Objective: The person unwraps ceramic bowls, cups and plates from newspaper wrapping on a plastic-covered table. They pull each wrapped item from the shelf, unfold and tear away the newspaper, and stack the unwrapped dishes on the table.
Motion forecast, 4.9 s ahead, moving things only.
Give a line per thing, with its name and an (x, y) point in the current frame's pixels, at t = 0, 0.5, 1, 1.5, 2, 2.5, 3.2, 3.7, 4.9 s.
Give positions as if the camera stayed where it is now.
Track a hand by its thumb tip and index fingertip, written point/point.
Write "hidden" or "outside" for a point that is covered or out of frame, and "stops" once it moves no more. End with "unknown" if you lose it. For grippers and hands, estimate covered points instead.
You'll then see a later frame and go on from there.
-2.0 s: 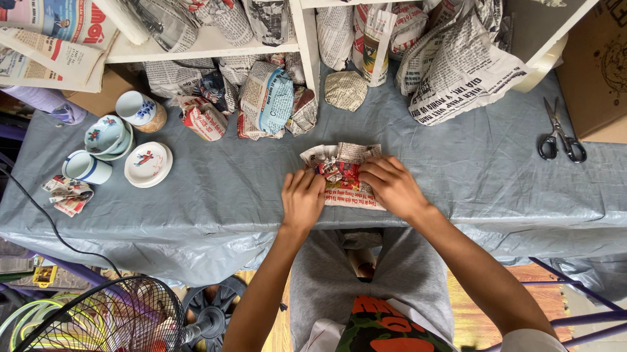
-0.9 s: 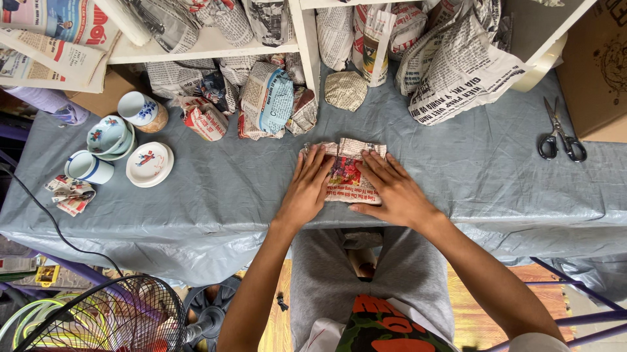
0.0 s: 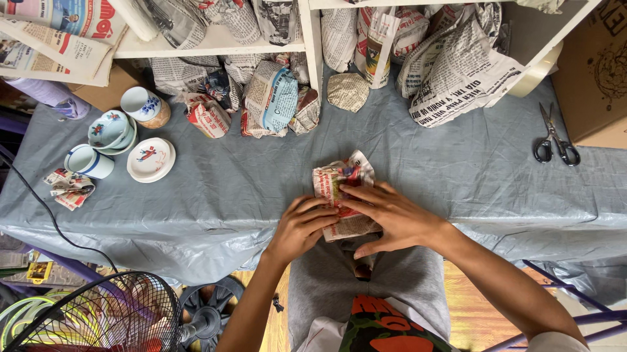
crumpled newspaper sheet with red print: (344, 195) (343, 185) (341, 186) (431, 188) (519, 138) (513, 120) (485, 88) (478, 72) hidden
left hand: (326, 226)/(334, 219) (323, 190)/(318, 184) (327, 190)/(309, 157) (407, 182)/(408, 149) (487, 135)/(485, 92) (471, 144)/(482, 103) (498, 142)/(474, 99) (475, 145)/(474, 114) (388, 69)/(357, 39)
right hand: (358, 259)/(341, 197) (360, 189)/(357, 190) (357, 192)/(355, 153) (437, 192)/(435, 177) (519, 150)/(537, 130) (506, 142)/(533, 121) (484, 122)/(500, 91) (472, 100)/(471, 99) (389, 153)/(390, 146)

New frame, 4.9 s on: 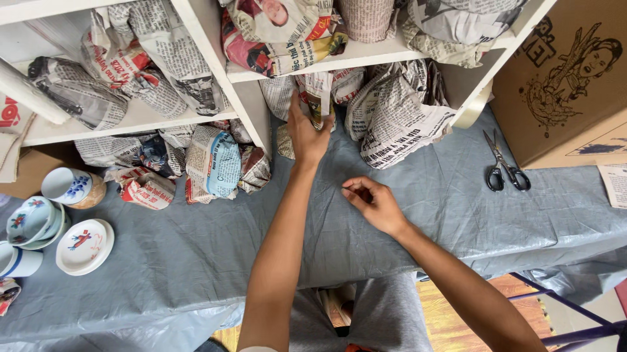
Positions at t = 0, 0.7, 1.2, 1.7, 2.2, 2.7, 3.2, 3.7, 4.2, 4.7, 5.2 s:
newspaper sheet with pink photo: (315, 100) (324, 141) (317, 210) (306, 254) (310, 297) (308, 298) (302, 303) (319, 289) (319, 258) (315, 243) (318, 242)
tall clear drinking glass: hidden hidden hidden hidden hidden hidden hidden hidden (330, 237) (352, 233) (359, 235)
left hand: (331, 112)/(295, 88) (325, 134)/(326, 133) (314, 210)/(325, 207) (288, 245)/(311, 239) (277, 277)/(298, 264) (271, 277)/(300, 264) (291, 274)/(291, 263) (319, 271)/(313, 254) (299, 246)/(300, 230) (286, 252)/(289, 238) (285, 253)/(283, 237)
right hand: (346, 194)/(346, 186) (350, 189)/(351, 177) (348, 239)/(353, 224) (342, 290)/(344, 281) outside/(376, 322) (366, 305)/(366, 295) (347, 340)/(355, 291) (328, 293)/(321, 243) (325, 262)/(333, 205) (339, 251)/(350, 211) (351, 244)/(363, 204)

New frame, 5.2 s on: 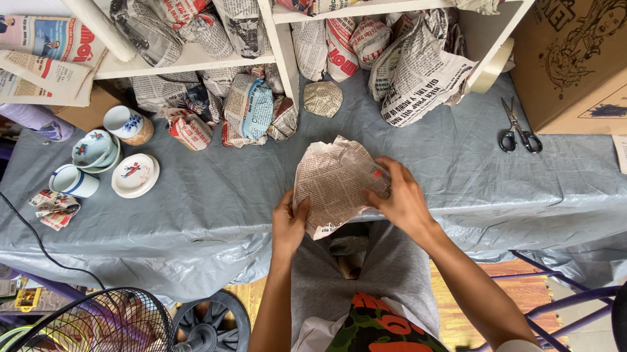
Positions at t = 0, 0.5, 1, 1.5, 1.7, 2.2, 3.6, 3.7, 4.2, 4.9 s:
newspaper sheet with pink photo: (338, 186) (348, 192) (349, 193) (335, 181) (330, 184) (326, 181) (325, 183) (328, 181) (330, 187) (327, 179)
tall clear drinking glass: (375, 183) (441, 140) (472, 118) (469, 111) stops
left hand: (307, 199)/(305, 187) (314, 205)/(309, 186) (319, 205)/(308, 181) (307, 202)/(282, 162) (296, 206)/(299, 188) (307, 204)/(300, 213) (320, 221)/(304, 180) (327, 234)/(306, 188) (323, 240)/(322, 230) (308, 192)/(297, 173)
right hand: (367, 192)/(381, 155) (427, 150)/(458, 119) (455, 124)/(506, 97) (366, 211)/(371, 198) (365, 187)/(372, 185) (346, 174)/(348, 166) (340, 175)/(347, 140) (333, 206)/(334, 167) (347, 228)/(339, 216) (343, 171)/(352, 156)

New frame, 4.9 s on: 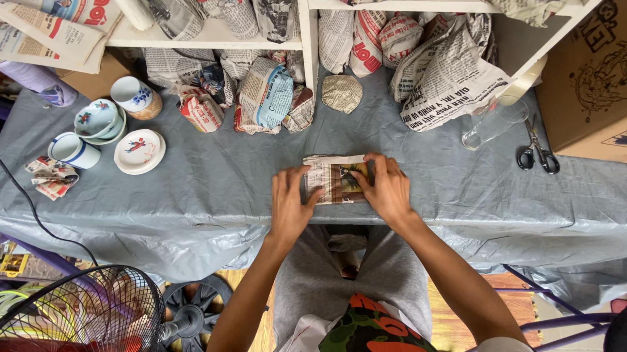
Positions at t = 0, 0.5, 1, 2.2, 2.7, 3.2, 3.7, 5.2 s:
newspaper sheet with pink photo: (338, 179) (328, 174) (338, 192) (356, 202) (469, 214) (515, 180) (507, 177) (471, 103)
tall clear drinking glass: (494, 124) (494, 124) (494, 124) (494, 124) (467, 151) (432, 153) stops
left hand: (318, 191)/(309, 170) (334, 202)/(336, 181) (331, 228)/(342, 216) (341, 187)/(336, 176) (449, 202)/(458, 179) (489, 173)/(489, 164) (480, 182)/(478, 179) (482, 140)/(465, 113)
right hand: (355, 173)/(367, 158) (347, 181)/(344, 151) (362, 230)/(355, 208) (375, 191)/(387, 171) (443, 158)/(461, 139) (480, 206)/(480, 177) (511, 181)/(499, 179) (465, 126)/(471, 128)

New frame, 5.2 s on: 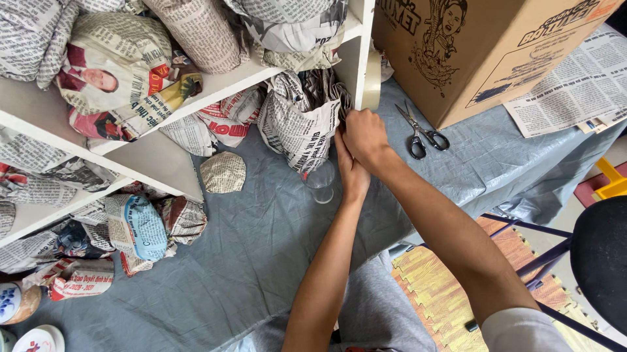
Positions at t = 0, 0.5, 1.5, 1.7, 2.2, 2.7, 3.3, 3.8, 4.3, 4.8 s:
tall clear drinking glass: (321, 181) (321, 181) (321, 185) (325, 187) (389, 108) (374, 99) stops
yellowed newspaper wrapper with red stripe: (222, 172) (222, 172) (222, 172) (222, 172) (222, 172) (222, 172) (217, 163) (224, 163) (240, 212) (257, 225)
left hand: (364, 138)/(339, 120) (378, 143)/(351, 121) (341, 238)/(336, 220) (338, 233)/(334, 219) (363, 180)/(354, 154) (348, 181)/(341, 158) (238, 173)/(196, 161) (203, 176)/(217, 158) (237, 197)/(236, 182) (231, 211)/(254, 196)
right hand: (349, 128)/(355, 127) (346, 115)/(347, 105) (311, 193)/(318, 166) (321, 201)/(327, 172) (372, 133)/(389, 110) (366, 141)/(375, 137) (238, 163)/(243, 141) (239, 177)/(232, 158) (263, 228)/(254, 200) (275, 198)/(271, 195)

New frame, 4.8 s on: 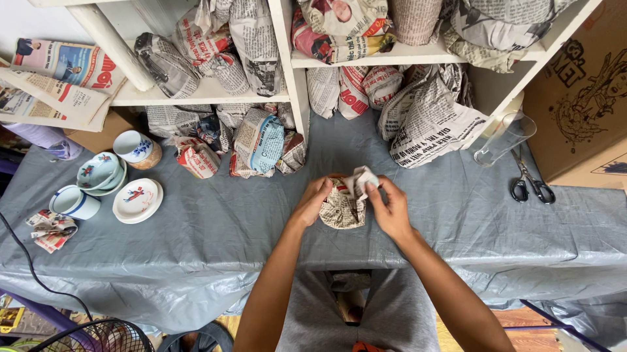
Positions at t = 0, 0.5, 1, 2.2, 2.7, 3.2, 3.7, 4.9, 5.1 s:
yellowed newspaper wrapper with red stripe: (347, 199) (353, 195) (345, 171) (349, 176) (350, 180) (354, 190) (354, 201) (341, 191) (326, 187)
small white ceramic bowl with blue rim: hidden hidden hidden hidden hidden hidden (341, 196) (333, 193) (327, 194)
left hand: (331, 177)/(348, 176) (350, 206)/(351, 191) (326, 164)/(334, 163) (326, 190)/(321, 184) (319, 184)/(320, 183) (342, 213)/(328, 183) (350, 221)/(325, 183) (290, 215)/(283, 174) (279, 210)/(274, 190)
right hand: (368, 186)/(365, 182) (380, 173)/(371, 168) (358, 184)/(359, 176) (354, 191)/(351, 184) (363, 224)/(357, 221) (370, 241)/(373, 209) (350, 267)/(344, 248) (343, 215)/(344, 208) (341, 212)/(343, 203)

